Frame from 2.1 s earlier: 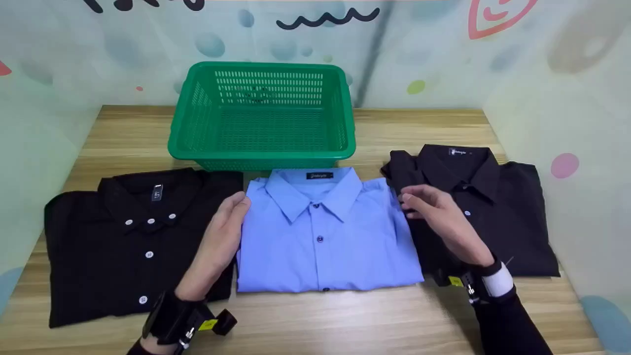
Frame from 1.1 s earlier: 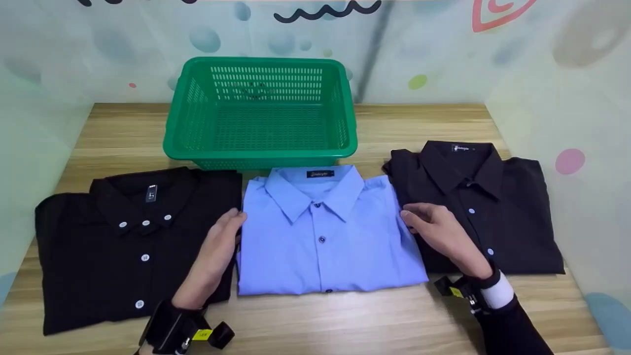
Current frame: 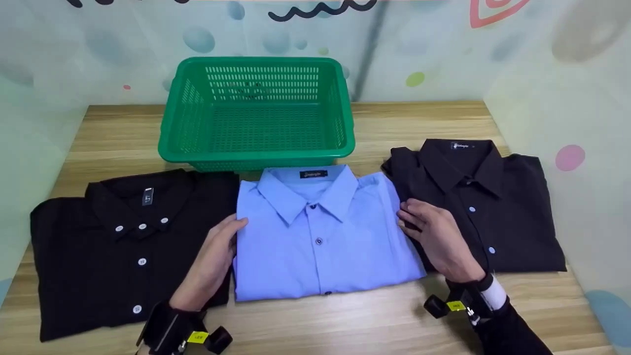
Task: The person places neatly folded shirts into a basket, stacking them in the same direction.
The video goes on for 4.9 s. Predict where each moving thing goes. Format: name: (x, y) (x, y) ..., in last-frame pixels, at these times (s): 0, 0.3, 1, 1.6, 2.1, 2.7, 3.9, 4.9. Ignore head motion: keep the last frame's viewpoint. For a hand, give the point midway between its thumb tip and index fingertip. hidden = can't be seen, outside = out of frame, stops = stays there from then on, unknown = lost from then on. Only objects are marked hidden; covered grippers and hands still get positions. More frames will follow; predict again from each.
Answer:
light blue folded shirt: (319, 237) (319, 237) (318, 251) (321, 260) (321, 259) (321, 260) (321, 256) (322, 247)
left hand: (247, 209) (246, 208) (260, 218) (265, 220) (266, 219) (266, 223) (262, 216) (257, 217)
right hand: (407, 197) (401, 197) (388, 205) (383, 211) (377, 213) (377, 219) (381, 212) (388, 201)

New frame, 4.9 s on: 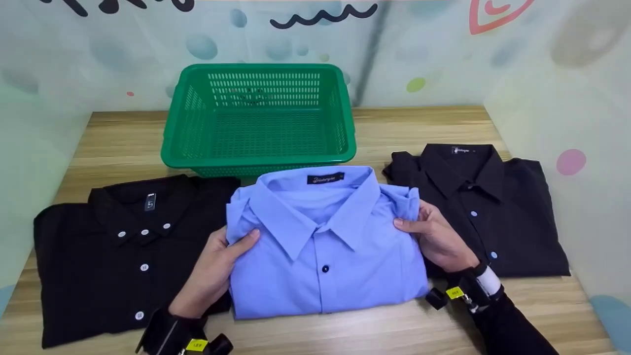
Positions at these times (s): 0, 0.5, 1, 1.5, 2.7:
light blue folded shirt: (324, 252) (317, 236) (308, 215) (291, 181) (264, 134)
left hand: (260, 222) (251, 212) (236, 190) (220, 152) (199, 94)
right hand: (390, 206) (387, 190) (381, 167) (364, 139) (328, 96)

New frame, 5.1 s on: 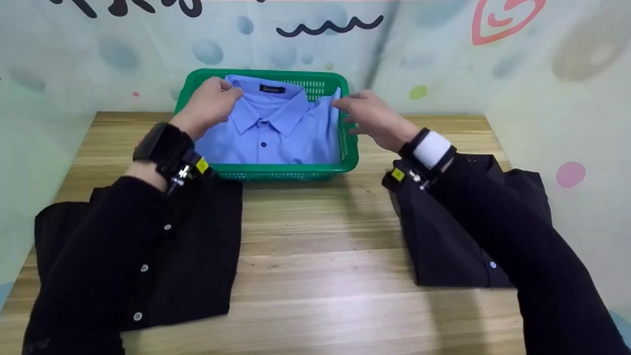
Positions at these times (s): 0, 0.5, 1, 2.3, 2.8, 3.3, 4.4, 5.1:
black shirt with white collar buttons: (150, 260) (150, 260) (150, 260) (143, 259) (145, 259) hidden (223, 259) (251, 259)
left hand: (240, 87) (247, 105) (223, 160) (48, 223) (78, 217) unknown
right hand: (335, 95) (347, 126) (334, 178) (306, 207) (302, 213) stops

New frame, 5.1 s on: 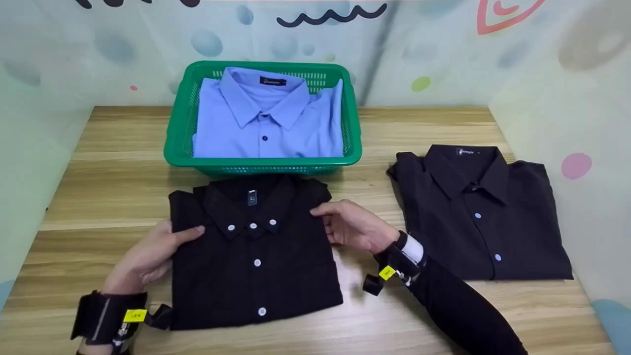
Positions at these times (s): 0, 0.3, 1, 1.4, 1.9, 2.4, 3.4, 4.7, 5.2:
black shirt with white collar buttons: (256, 254) (273, 256) (279, 257) (279, 257) (279, 257) (277, 254) (277, 252) (272, 243) (269, 232)
left hand: (205, 221) (221, 223) (236, 226) (236, 225) (235, 225) (229, 216) (214, 207) (198, 202) (190, 200)
right hand: (308, 209) (305, 211) (301, 210) (303, 212) (303, 211) (304, 209) (310, 202) (315, 196) (317, 195)

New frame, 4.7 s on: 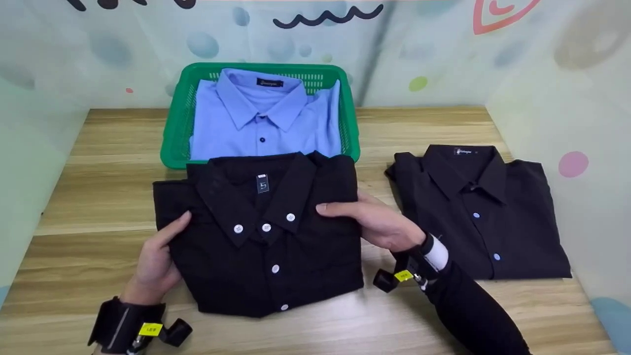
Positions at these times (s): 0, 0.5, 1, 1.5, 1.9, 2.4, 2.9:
black shirt with white collar buttons: (271, 246) (268, 234) (269, 229) (276, 218) (280, 205) (280, 194) (280, 166)
left hand: (196, 206) (188, 203) (192, 199) (198, 177) (205, 166) (208, 148) (212, 118)
right hand: (313, 198) (315, 196) (316, 190) (321, 174) (325, 159) (331, 153) (328, 131)

